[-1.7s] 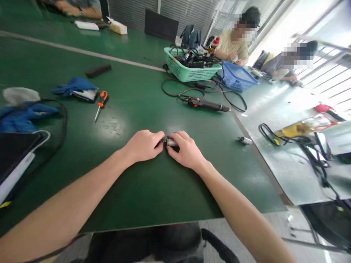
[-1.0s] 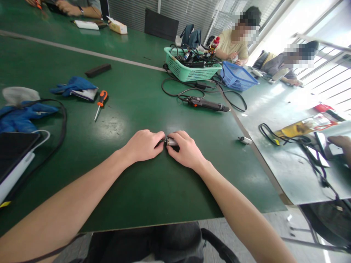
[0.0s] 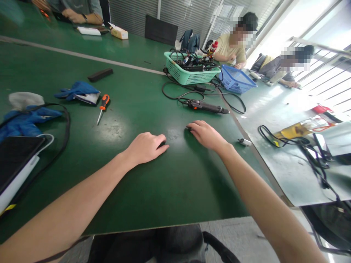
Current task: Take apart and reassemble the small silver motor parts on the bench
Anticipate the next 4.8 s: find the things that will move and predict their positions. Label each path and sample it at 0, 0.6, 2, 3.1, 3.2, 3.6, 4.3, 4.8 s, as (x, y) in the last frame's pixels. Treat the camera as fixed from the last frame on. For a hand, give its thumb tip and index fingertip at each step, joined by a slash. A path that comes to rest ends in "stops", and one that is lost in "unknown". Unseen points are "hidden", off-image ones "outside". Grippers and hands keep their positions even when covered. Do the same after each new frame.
silver metal cylinder: (189, 129) hidden (171, 131) stops
small silver motor with black end: (245, 142) (235, 134) (171, 138) (177, 140) stops
small black motor part: (162, 144) (162, 144) (161, 136) (164, 141) (164, 141) (165, 142) stops
left hand: (167, 146)/(163, 144) (166, 145)/(162, 145) (160, 140)/(162, 131) (162, 144)/(166, 137) (164, 144)/(165, 141) (165, 144)/(164, 145) stops
right hand: (192, 131)/(186, 127) (238, 137)/(233, 132) (173, 145)/(169, 136) (172, 148)/(172, 141) (172, 148)/(171, 141) stops

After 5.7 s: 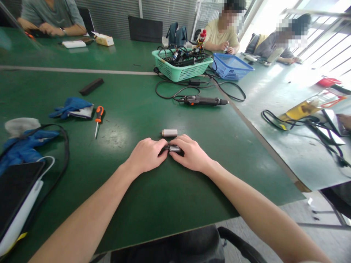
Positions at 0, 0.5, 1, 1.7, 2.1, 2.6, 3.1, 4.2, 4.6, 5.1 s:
small silver motor with black end: (174, 148) (175, 148) (175, 148) (175, 148) (175, 148) (176, 148) (176, 147) (176, 147) (174, 147) (213, 136)
right hand: (173, 153)/(168, 148) (173, 153)/(168, 147) (174, 153)/(169, 147) (174, 152)/(170, 146) (174, 152)/(169, 146) (175, 151)/(169, 146) (175, 151)/(170, 145) (176, 151)/(170, 145) (175, 155)/(165, 152) (210, 139)/(198, 135)

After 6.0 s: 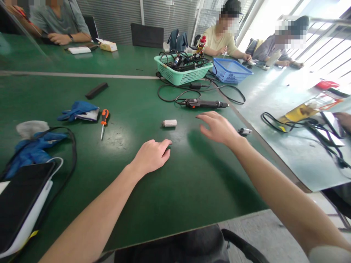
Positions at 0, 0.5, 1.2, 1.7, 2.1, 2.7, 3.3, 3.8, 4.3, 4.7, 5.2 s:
silver metal cylinder: (170, 123) (169, 139) (183, 149) stops
right hand: (202, 127)/(196, 118) (169, 143)/(167, 141) (175, 153)/(172, 148) stops

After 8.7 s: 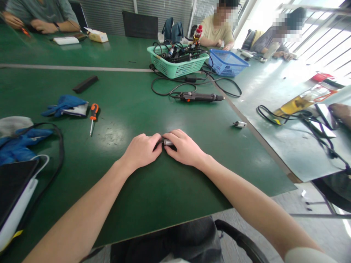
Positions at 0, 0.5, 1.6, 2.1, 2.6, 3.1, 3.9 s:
silver metal cylinder: (168, 142) (167, 143) (212, 112) hidden hidden hidden (164, 127)
small silver motor with black end: (240, 124) (240, 124) hidden (226, 121) (227, 121) (140, 130) (159, 131)
small black motor part: (160, 142) (160, 142) (157, 145) (157, 144) (156, 144) (145, 136) (156, 135)
left hand: (160, 144)/(158, 144) (161, 144)/(158, 144) (162, 145)/(159, 144) (160, 145)/(157, 145) (158, 145)/(156, 145) (147, 134)/(146, 138) (154, 139)/(159, 127)
right hand: (167, 147)/(161, 139) (167, 147)/(161, 141) (214, 113)/(209, 110) (229, 123)/(224, 119) (227, 123)/(224, 119) (153, 132)/(148, 130) (162, 141)/(158, 136)

